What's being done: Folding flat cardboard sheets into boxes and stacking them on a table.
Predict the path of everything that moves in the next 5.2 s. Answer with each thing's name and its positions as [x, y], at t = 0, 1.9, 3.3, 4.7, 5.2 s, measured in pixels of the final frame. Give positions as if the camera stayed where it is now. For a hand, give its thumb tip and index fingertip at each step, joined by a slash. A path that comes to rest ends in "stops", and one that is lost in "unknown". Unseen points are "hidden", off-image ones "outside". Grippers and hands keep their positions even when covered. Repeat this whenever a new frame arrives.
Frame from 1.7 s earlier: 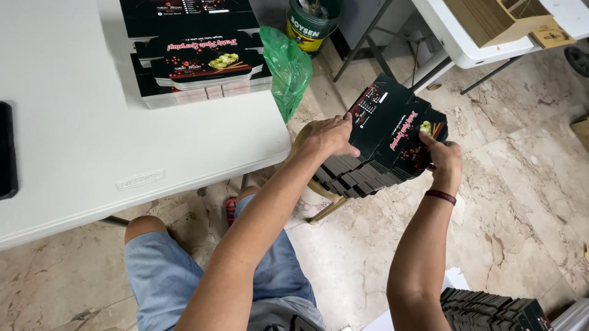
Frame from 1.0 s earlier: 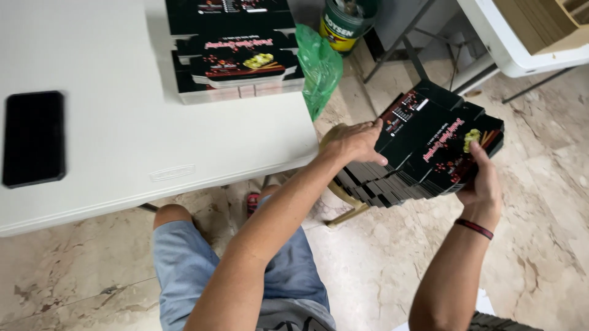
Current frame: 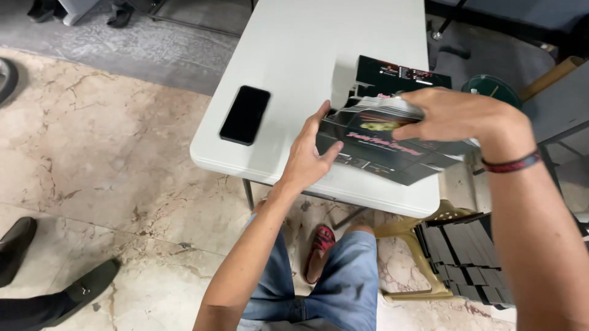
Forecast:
bundle of flat black printed cardboard box blanks: [391, 140] [365, 141] [315, 262] [288, 255] [388, 171]
left hand: [339, 144]/[325, 102] [332, 151]/[314, 103] [300, 248]/[282, 250] [268, 247]/[261, 228] [322, 175]/[277, 128]

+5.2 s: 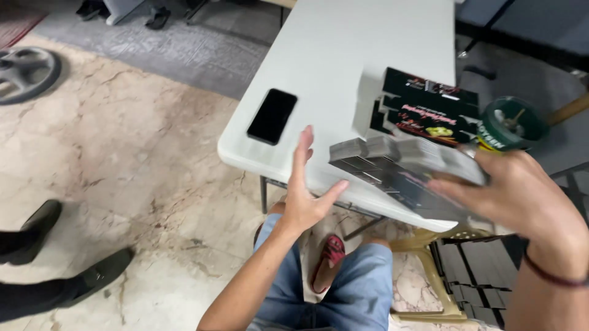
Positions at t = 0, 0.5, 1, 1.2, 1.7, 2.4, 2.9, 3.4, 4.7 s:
bundle of flat black printed cardboard box blanks: [410, 182] [427, 168] [417, 167] [413, 166] [408, 169] stops
left hand: [344, 180]/[304, 132] [440, 146]/[439, 91] [449, 136]/[436, 127] [446, 128]/[433, 126] stops
right hand: [436, 191]/[461, 188] [421, 160]/[426, 153] [423, 162]/[428, 160] [428, 157]/[447, 160] [432, 155]/[448, 161] [432, 157]/[451, 160] stops

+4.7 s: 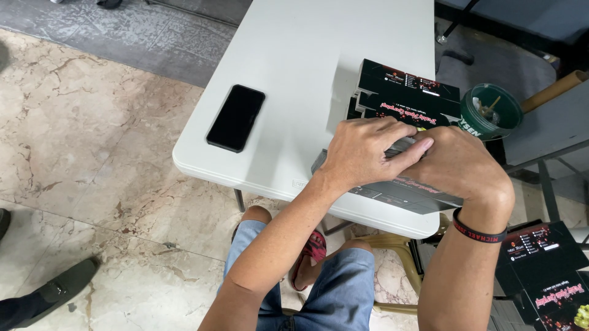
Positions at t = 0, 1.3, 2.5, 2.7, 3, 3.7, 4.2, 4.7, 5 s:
bundle of flat black printed cardboard box blanks: [387, 184] [405, 176] [391, 182] stops
left hand: [426, 139]/[411, 136] [428, 134]/[419, 119] [429, 138]/[417, 128] stops
right hand: [412, 168]/[433, 170] [447, 106]/[451, 104] [412, 159]/[425, 170] stops

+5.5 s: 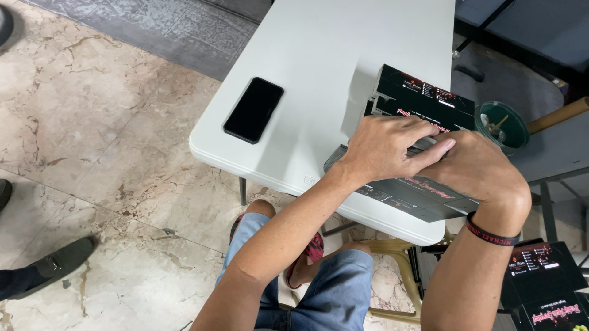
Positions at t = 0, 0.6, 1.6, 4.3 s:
left hand: [448, 141]/[434, 133] [449, 142]/[435, 133] [446, 151]/[438, 126] [368, 206]/[376, 169]
right hand: [424, 166]/[440, 177] [424, 168]/[441, 177] [410, 165]/[407, 158] [399, 198]/[404, 190]

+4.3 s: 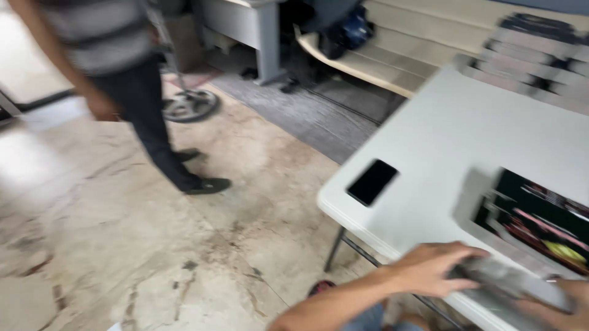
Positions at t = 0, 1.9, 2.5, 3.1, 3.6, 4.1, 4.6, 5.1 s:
bundle of flat black printed cardboard box blanks: [511, 290] [367, 313] [360, 329] outside outside stops
left hand: [475, 287]/[487, 255] [345, 307]/[348, 288] [345, 269]/[342, 241] [385, 309]/[363, 316] [378, 303]/[353, 313] [384, 302]/[349, 308] [381, 306]/[354, 312] [389, 304]/[356, 306]
right hand: [516, 303]/[524, 297] [392, 305]/[415, 296] [382, 314]/[397, 321] [377, 330]/outside outside outside outside outside

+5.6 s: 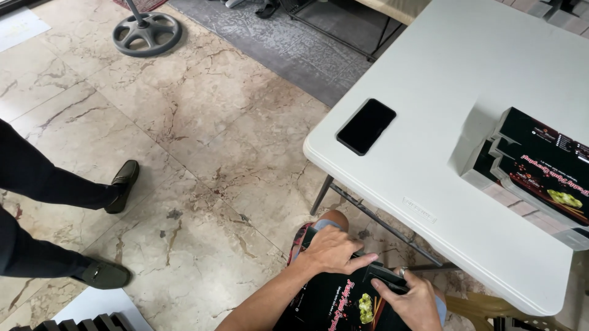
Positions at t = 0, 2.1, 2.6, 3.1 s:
bundle of flat black printed cardboard box blanks: [342, 296] [342, 290] [349, 287] [360, 290]
left hand: [374, 257]/[341, 257] [322, 265]/[308, 242] [334, 258]/[336, 251] [341, 249]/[342, 234]

